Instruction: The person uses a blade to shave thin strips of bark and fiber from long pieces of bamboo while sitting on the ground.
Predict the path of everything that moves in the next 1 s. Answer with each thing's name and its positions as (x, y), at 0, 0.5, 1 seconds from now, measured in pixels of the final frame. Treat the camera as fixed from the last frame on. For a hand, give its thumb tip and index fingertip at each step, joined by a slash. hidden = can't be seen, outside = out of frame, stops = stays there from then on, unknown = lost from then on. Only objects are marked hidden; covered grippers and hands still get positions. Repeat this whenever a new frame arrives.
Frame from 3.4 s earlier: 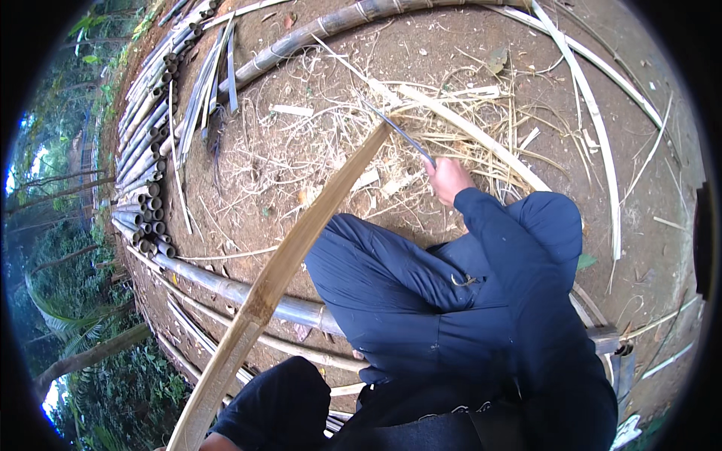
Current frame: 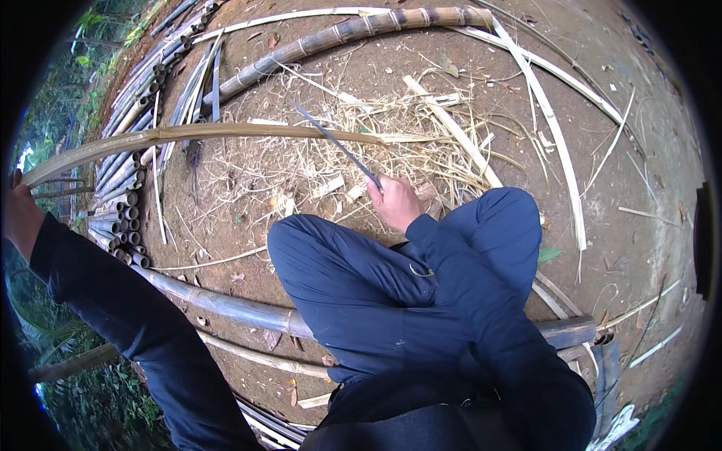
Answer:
long split bamboo slat with dark bark: hidden (210, 133) (203, 150)
machete with wooden handle: (347, 153) (397, 142) (404, 151)
right hand: (369, 180)/(381, 194) (400, 165)/(409, 180) (408, 180)/(414, 190)

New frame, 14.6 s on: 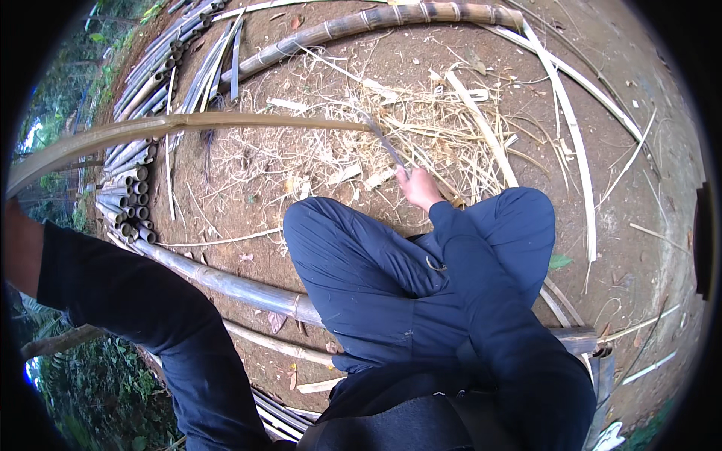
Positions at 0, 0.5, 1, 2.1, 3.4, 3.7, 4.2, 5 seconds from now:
long split bamboo slat with dark bark: hidden hidden (124, 158) (313, 94) (362, 198) (374, 179) (368, 170) (361, 171)
machete with wooden handle: (387, 145) (404, 150) (388, 184) stops
small thin bamboo sliver: hidden hidden hidden hidden hidden (408, 296) (496, 228) hidden
right hand: (395, 166)/(407, 182) (414, 167)/(424, 179) (381, 191)/(392, 168) (373, 268)/(376, 274) (413, 277)/(392, 308) (416, 305)/(397, 333) (483, 241)/(484, 265) (575, 245)/(577, 265)

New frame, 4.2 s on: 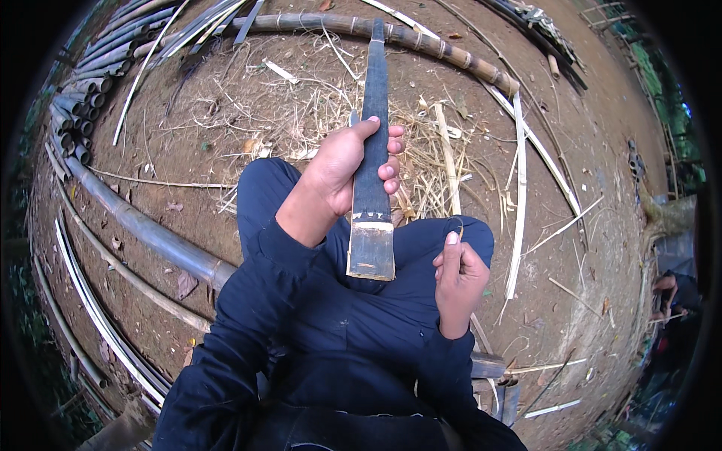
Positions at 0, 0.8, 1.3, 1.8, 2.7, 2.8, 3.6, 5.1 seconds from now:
long split bamboo slat with dark bark: (373, 141) (354, 144) (357, 134) (318, 121) (207, 243) (205, 237) (202, 164) (177, 163)
machete with wooden handle: (396, 156) (396, 156) (396, 156) (396, 156) (370, 162) (370, 160) (362, 132) (350, 165)
left hand: (377, 119)/(402, 131) (352, 144)/(375, 155) (361, 137)/(380, 151) (322, 128)/(349, 137) (193, 218)/(230, 195) (204, 205)/(238, 185) (233, 132)/(255, 133) (192, 146)/(216, 148)
right hand: (447, 236)/(440, 259) (502, 275)/(500, 292) (448, 256)/(451, 239) (361, 253)/(344, 256) (380, 183)/(389, 174) (378, 185)/(388, 176) (372, 186)/(384, 158) (360, 196)/(365, 203)

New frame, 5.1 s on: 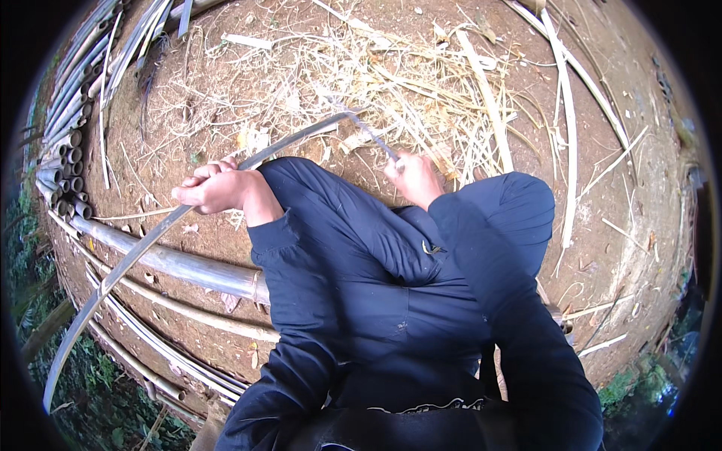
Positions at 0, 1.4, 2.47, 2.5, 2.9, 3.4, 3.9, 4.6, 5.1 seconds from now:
long split bamboo slat with dark bark: (164, 225) (177, 216) (251, 112) (249, 111) (165, 150) (165, 174) (185, 155) (183, 149) (186, 140)
machete with wooden handle: (372, 135) (355, 124) (376, 115) (376, 114) (379, 135) (359, 122) (360, 106) (353, 103) (358, 65)
left hand: (170, 196)/(198, 184) (181, 167)/(205, 175) (205, 100)/(208, 99) (204, 99)/(206, 98) (208, 89)/(244, 94) (187, 123)/(224, 126) (206, 120)/(237, 120) (202, 130)/(228, 124) (213, 115)/(233, 118)
right hand: (392, 165)/(400, 170) (375, 163)/(384, 166) (381, 149)/(393, 151) (382, 148)/(394, 150) (389, 169)/(401, 184) (387, 154)/(395, 162) (391, 135)/(401, 155) (384, 135)/(396, 152) (402, 116)/(408, 146)

